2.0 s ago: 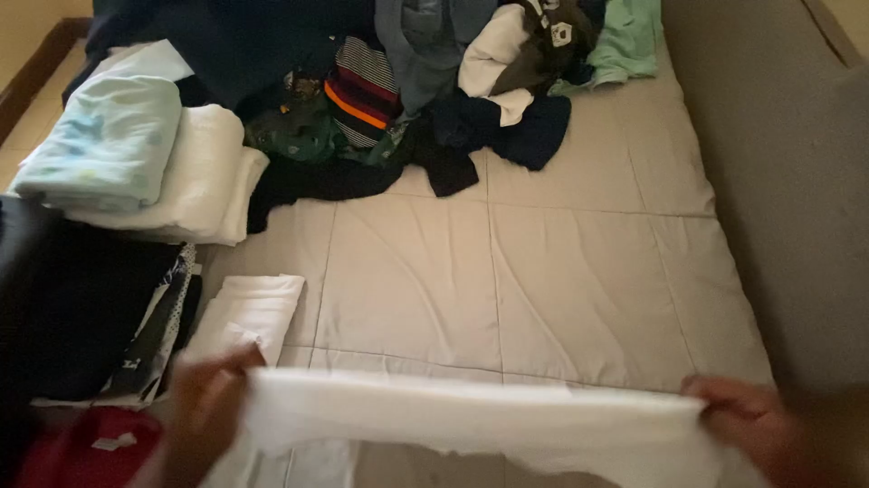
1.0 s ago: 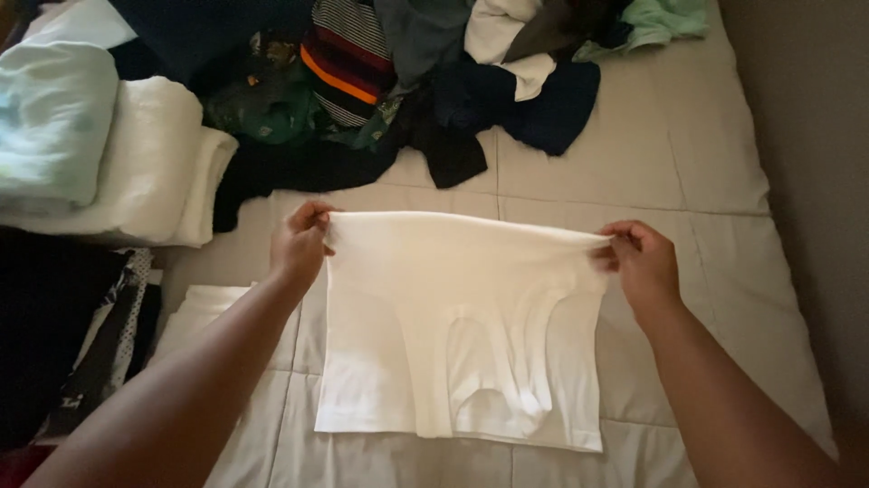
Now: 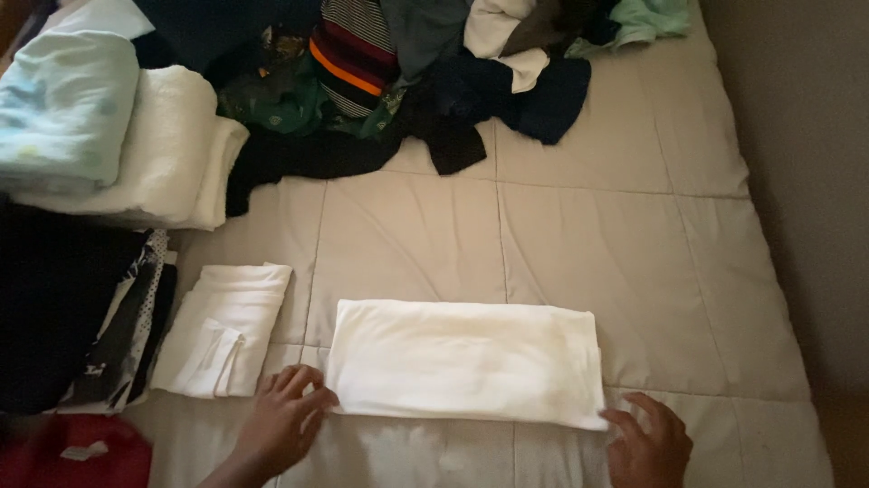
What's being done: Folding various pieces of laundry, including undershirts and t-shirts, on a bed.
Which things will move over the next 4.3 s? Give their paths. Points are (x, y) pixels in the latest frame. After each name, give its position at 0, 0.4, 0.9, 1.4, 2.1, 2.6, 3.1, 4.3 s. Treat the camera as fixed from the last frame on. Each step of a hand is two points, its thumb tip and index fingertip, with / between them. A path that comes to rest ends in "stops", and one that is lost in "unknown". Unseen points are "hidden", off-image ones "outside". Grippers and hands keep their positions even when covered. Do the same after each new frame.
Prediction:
white sleeveless undershirt: (466, 362) (466, 360) (465, 366) (457, 360) (460, 358) (477, 342) (336, 347) (437, 351)
left hand: (323, 416)/(334, 402) (440, 346)/(431, 305) (368, 338)/(350, 302) (461, 393)/(446, 343) (488, 406)/(482, 353) (500, 372)/(503, 350) (338, 436)/(342, 427) (335, 329)/(350, 328)
right hand: (620, 431)/(613, 423) (443, 351)/(454, 315) (565, 342)/(587, 305) (569, 355)/(597, 364) (569, 339)/(577, 325) (376, 298)/(390, 251) (262, 356)/(275, 318) (521, 331)/(517, 330)

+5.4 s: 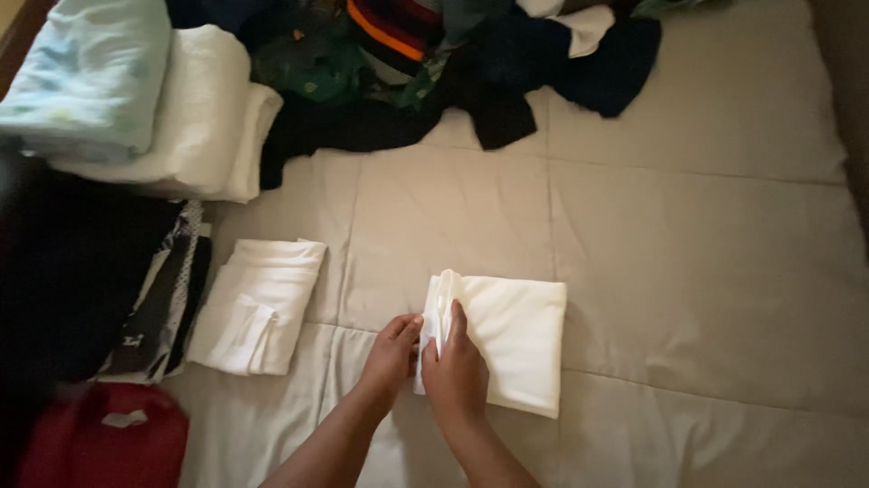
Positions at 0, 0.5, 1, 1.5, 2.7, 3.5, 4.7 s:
white sleeveless undershirt: (494, 342) (485, 340) (472, 383) (320, 341) (271, 297) (246, 292) (246, 292)
white sleeveless undershirt: (581, 24) (581, 24) (581, 24) (581, 24) (581, 24) (581, 24) (559, 40)
left hand: (420, 321)/(427, 323) (447, 327)/(422, 319) (421, 369)/(399, 359) (232, 370)/(249, 342) (261, 329)/(216, 317) (494, 298)/(488, 242) (494, 278)/(495, 236)
right hand: (432, 340)/(461, 302) (496, 346)/(526, 317) (512, 370)/(524, 354) (307, 297)/(320, 282) (287, 307)/(295, 264) (487, 342)/(498, 304) (553, 176)/(545, 179)

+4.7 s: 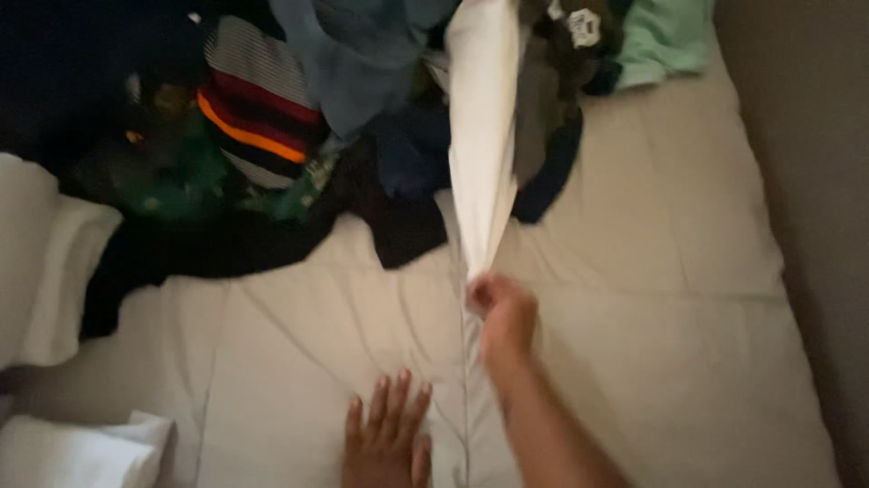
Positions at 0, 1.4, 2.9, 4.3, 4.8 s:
white sleeveless undershirt: (483, 129) outside hidden outside outside
right hand: (491, 279)/(483, 282) outside unknown

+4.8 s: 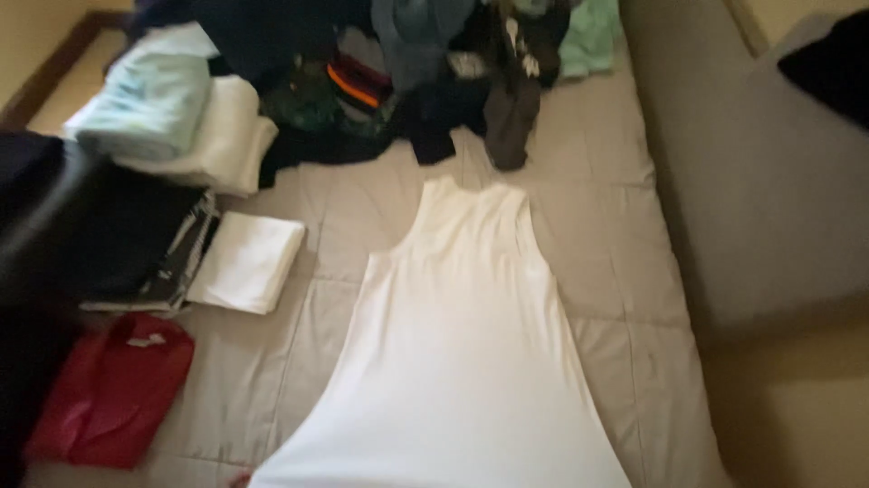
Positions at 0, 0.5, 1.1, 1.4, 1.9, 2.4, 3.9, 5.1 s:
white sleeveless undershirt: (449, 339) (452, 329) (458, 187) (435, 309) (445, 332) (453, 351) (456, 262) (453, 333)

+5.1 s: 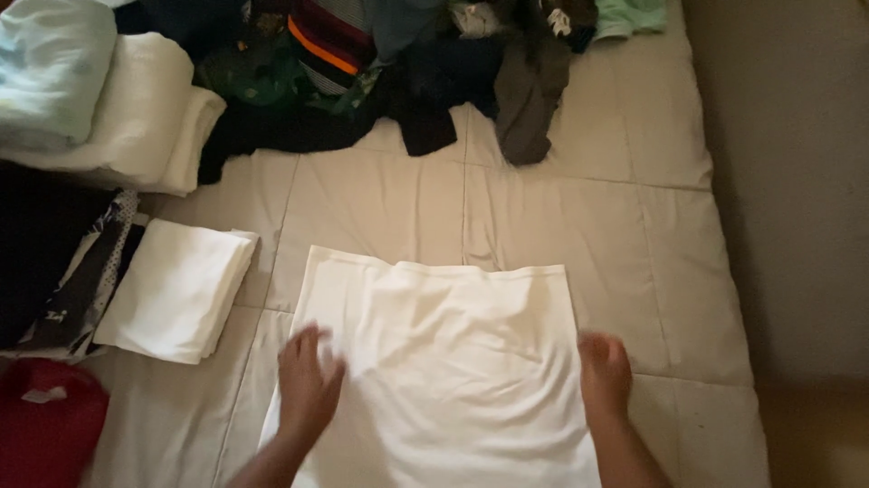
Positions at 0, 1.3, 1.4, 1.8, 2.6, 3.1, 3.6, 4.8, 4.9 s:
white sleeveless undershirt: (437, 380) (431, 366) (430, 366) (437, 330) (419, 356) (427, 334) (425, 340) (423, 281) (415, 285)
left hand: (336, 361)/(320, 335) (397, 284)/(388, 283) (389, 275)/(381, 286) (372, 223)/(367, 235) (265, 371)/(261, 364) (297, 289)/(261, 251) (266, 420)/(254, 429) (169, 244)/(165, 229) (128, 203)/(143, 193)
right hand: (586, 337)/(594, 342) (501, 297)/(502, 292) (507, 296)/(502, 291) (514, 242)/(516, 229) (539, 374)/(552, 360) (556, 284)/(581, 273) (570, 432)/(594, 424) (722, 280)/(703, 273) (759, 249)/(742, 248)

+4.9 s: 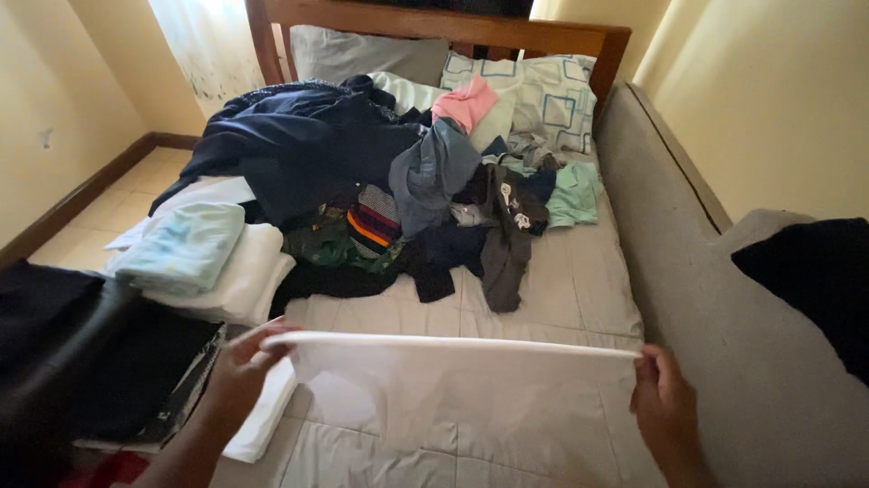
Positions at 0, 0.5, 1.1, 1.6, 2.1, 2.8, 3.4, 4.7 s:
white sleeveless undershirt: (455, 386) (452, 398) (451, 425) (458, 410) (459, 403) (449, 467) (460, 471) (457, 443)
left hand: (286, 344)/(290, 339) (257, 353)/(271, 358) (305, 356)/(306, 365) (348, 329)/(349, 334) (336, 338)/(340, 337) outside (341, 413)/(330, 412) (478, 463)/(466, 419)
right hand: (643, 358)/(640, 359) (655, 394)/(651, 397) (618, 394)/(617, 401) (572, 338)/(572, 337) (580, 351)/(580, 348) outside (572, 424)/(583, 431) outside/(541, 476)

